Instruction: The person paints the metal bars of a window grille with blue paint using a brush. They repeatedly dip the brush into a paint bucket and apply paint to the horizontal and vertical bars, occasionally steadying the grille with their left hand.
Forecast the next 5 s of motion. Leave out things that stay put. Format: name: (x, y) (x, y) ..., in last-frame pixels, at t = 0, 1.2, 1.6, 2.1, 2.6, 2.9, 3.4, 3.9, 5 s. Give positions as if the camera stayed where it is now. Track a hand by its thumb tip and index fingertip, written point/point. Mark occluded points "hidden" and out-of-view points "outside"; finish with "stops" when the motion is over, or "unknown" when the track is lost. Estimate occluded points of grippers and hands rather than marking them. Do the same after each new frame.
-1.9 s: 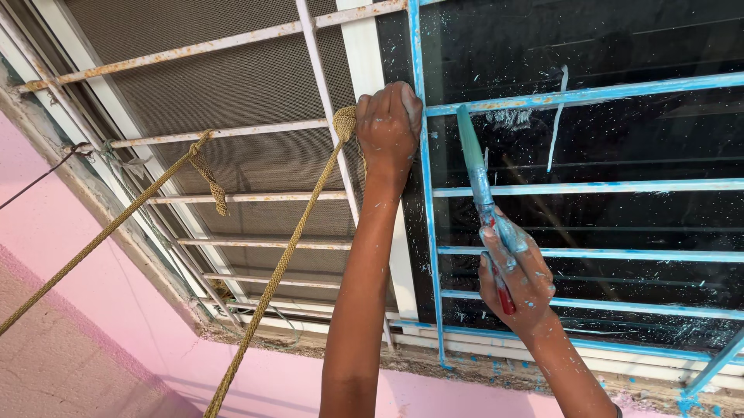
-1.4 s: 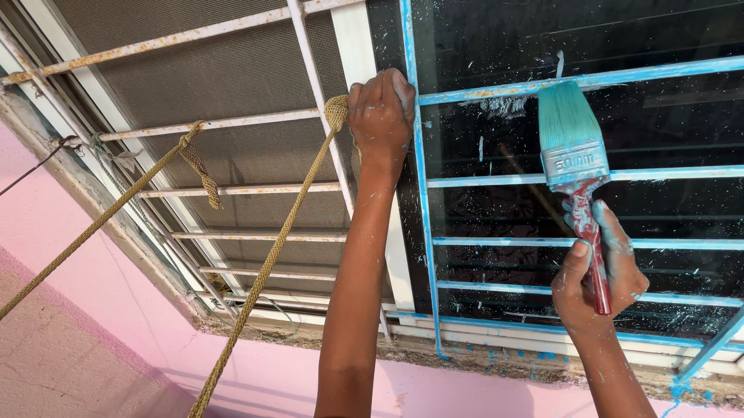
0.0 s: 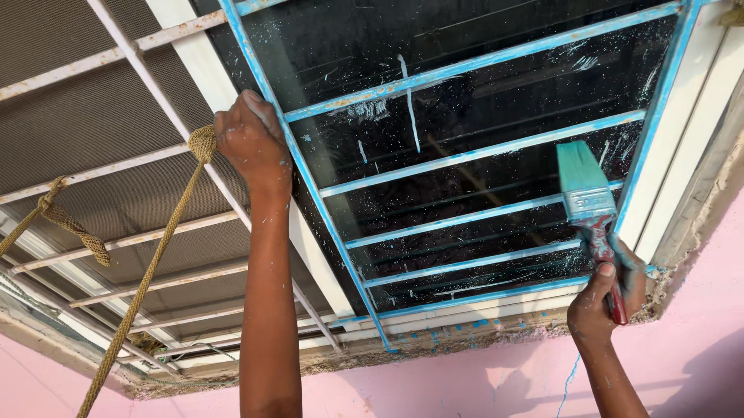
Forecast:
paintbrush with red handle and teal bristles: (593, 221) (628, 197) (629, 177) (559, 217) (598, 195) (583, 198) (516, 215) (544, 203) (500, 208)
left hand: (251, 92)/(265, 117) (262, 88)/(275, 111) (263, 88)/(277, 114) (265, 88)/(278, 111) (263, 89)/(278, 110) (266, 91)/(276, 106) (262, 89)/(277, 110) (261, 90)/(273, 104) (261, 89)/(270, 101)
right hand: (607, 260)/(619, 238) (628, 247)/(635, 218) (638, 225)/(640, 196) (585, 249)/(583, 221) (592, 249)/(596, 220) (584, 251)/(585, 223) (542, 247)/(545, 221) (539, 258)/(548, 230) (506, 258)/(516, 230)

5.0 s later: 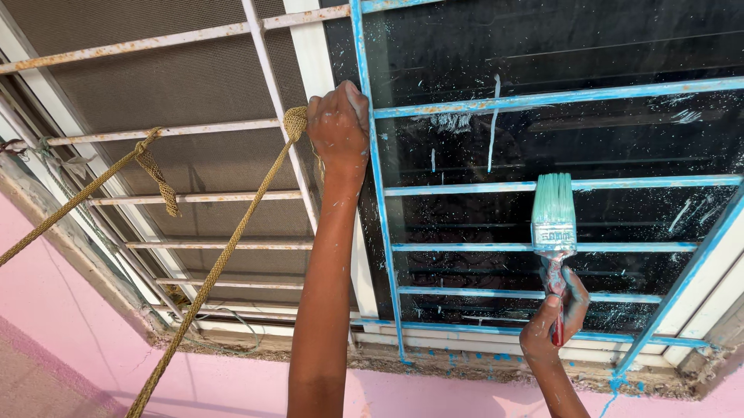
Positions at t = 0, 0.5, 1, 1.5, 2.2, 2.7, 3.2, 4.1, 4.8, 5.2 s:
paintbrush with red handle and teal bristles: (555, 253) (519, 275) (532, 266) (524, 248) (486, 256) (483, 276) (515, 257) (457, 262) (453, 264) (440, 249)
right hand: (552, 305)/(566, 280) (529, 316)/(536, 287) (536, 317)/(546, 286) (527, 304)/(540, 276) (490, 305)/(500, 277) (488, 318)/(499, 289) (509, 307)/(525, 278) (462, 305)/(470, 277) (459, 307)/(467, 282) (451, 293)/(458, 265)

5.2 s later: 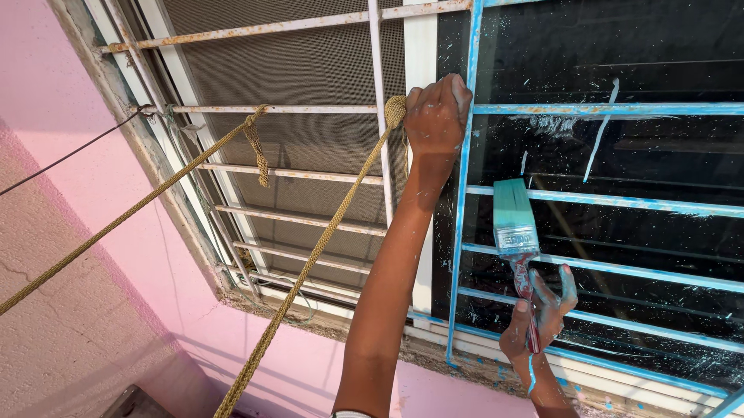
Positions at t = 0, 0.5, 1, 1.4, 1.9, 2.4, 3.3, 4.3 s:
paintbrush with red handle and teal bristles: (518, 255) (512, 257) (509, 255) (536, 258) (543, 269) (595, 281) (585, 346) (562, 340)
left hand: (461, 78)/(458, 91) (459, 78)/(456, 87) (459, 78)/(456, 85) (457, 79)/(455, 87) (459, 79)/(456, 92) (456, 78)/(455, 90) (449, 85)/(448, 77) (456, 79)/(452, 76)
right hand: (527, 302)/(535, 276) (523, 298)/(529, 278) (522, 294)/(527, 268) (548, 301)/(555, 278) (552, 308)/(560, 292) (597, 328)/(611, 305) (585, 394)/(598, 365) (573, 384)/(576, 354)

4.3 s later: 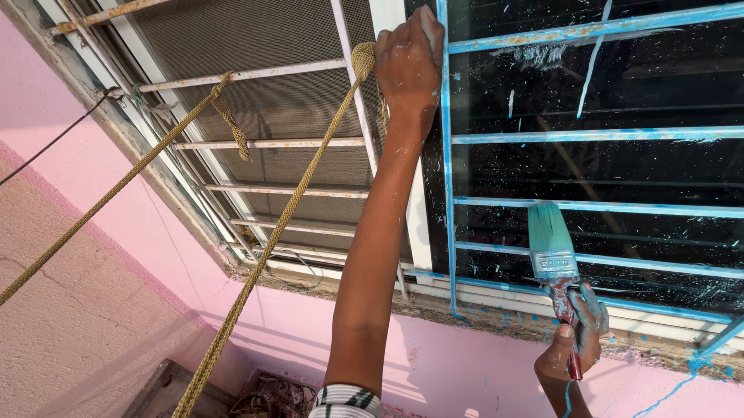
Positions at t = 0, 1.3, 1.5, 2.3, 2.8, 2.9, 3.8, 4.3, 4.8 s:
paintbrush with red handle and teal bristles: (558, 279) (519, 273) (530, 268) (586, 204) (566, 152) (568, 165) (566, 255) (545, 244) (553, 230)
left hand: (431, 14)/(427, 12) (435, 18)/(430, 29) (434, 20)/(427, 33) (430, 34)/(425, 39) (434, 29)/(425, 35) (434, 28)/(426, 37) (434, 41)/(433, 56) (436, 45)/(434, 61) (436, 39)/(434, 50)
right hand: (569, 319)/(573, 291) (534, 307)/(535, 287) (539, 309)/(547, 285) (601, 184)/(610, 195) (570, 138)/(593, 145) (568, 164)/(598, 177) (587, 281)/(589, 260) (557, 252)/(561, 239) (562, 242)/(582, 227)

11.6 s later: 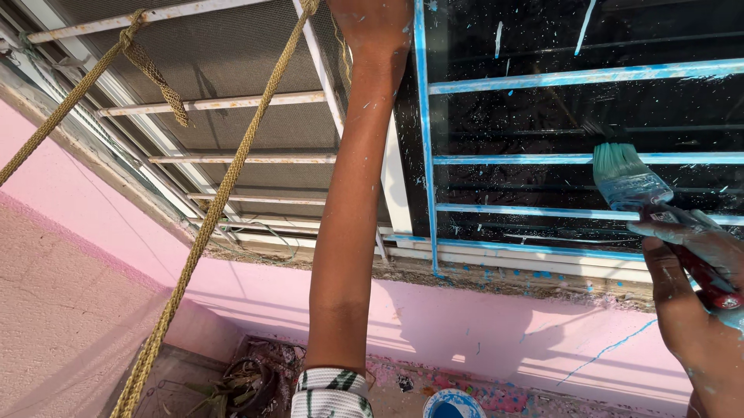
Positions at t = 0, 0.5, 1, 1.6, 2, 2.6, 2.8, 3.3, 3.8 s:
paintbrush with red handle and teal bristles: (651, 207) (662, 217) (700, 224) (640, 242) (630, 245) (690, 256) (687, 248) (720, 251) (726, 254)
right hand: (660, 246)/(661, 241) (672, 265)/(670, 256) (706, 278)/(699, 268) (629, 289)/(628, 285) (624, 284)/(619, 279) (674, 302)/(664, 295) (678, 293)/(672, 288) (708, 286)/(697, 284) (722, 300)/(712, 294)

